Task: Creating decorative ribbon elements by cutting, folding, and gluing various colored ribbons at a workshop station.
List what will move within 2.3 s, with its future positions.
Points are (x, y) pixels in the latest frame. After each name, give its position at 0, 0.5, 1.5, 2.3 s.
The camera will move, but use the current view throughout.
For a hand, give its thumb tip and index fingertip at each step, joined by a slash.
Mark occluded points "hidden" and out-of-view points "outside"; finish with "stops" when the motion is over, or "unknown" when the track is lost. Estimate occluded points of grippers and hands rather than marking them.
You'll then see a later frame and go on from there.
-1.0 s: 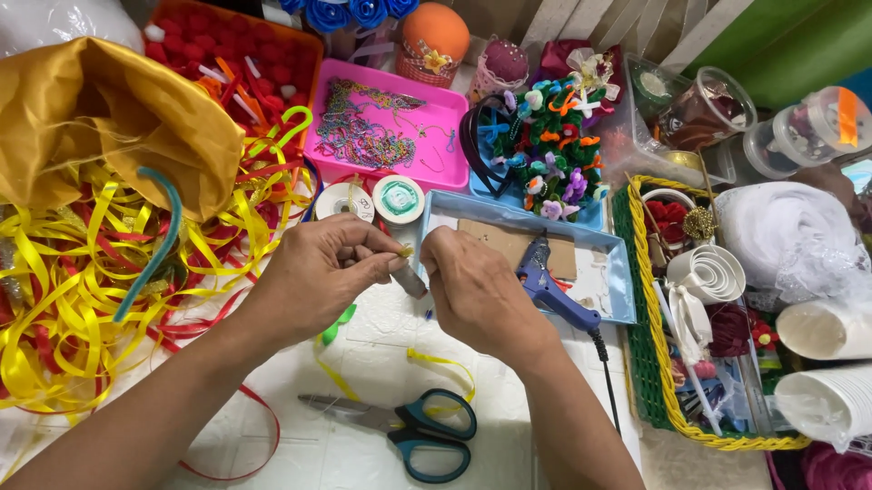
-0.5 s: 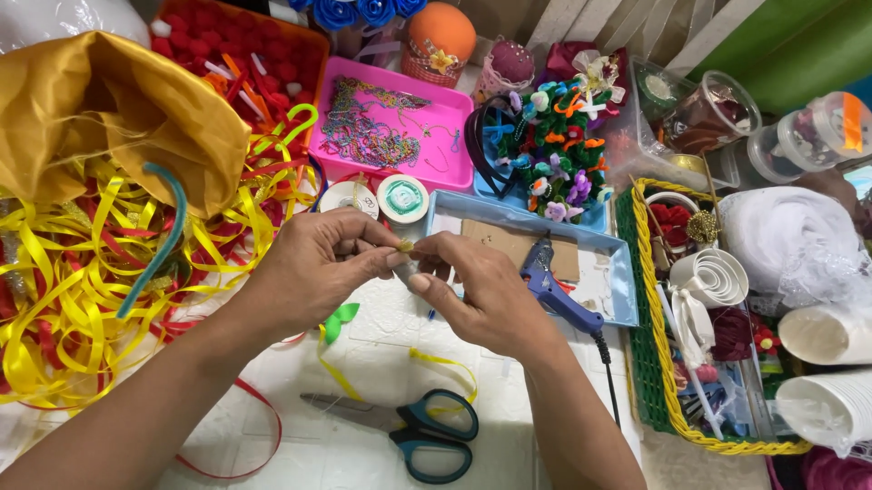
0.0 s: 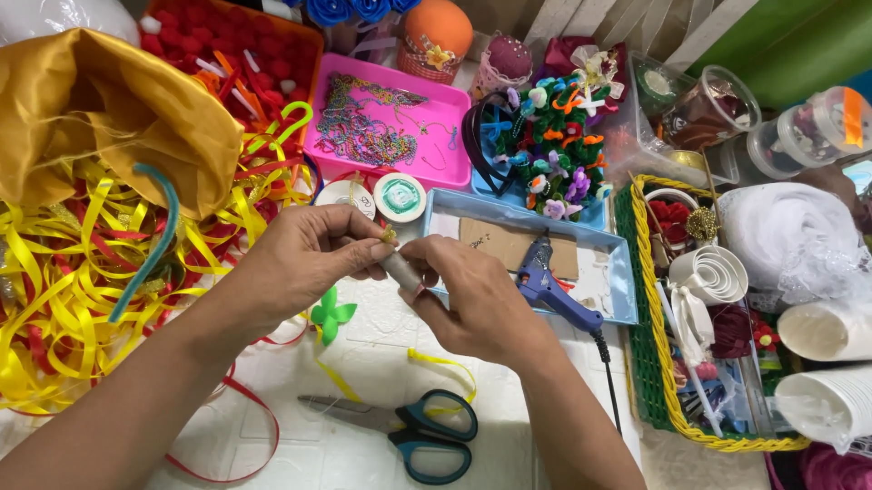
small folded yellow ribbon piece: (390, 237) (394, 246) (411, 264) (404, 262)
left hand: (388, 248)/(392, 244) (398, 258)/(402, 250) (410, 280)/(413, 275) (404, 278)/(402, 283)
right hand: (416, 291)/(401, 257) (425, 257)/(415, 266) (427, 242)/(415, 251) (426, 263)/(420, 271)

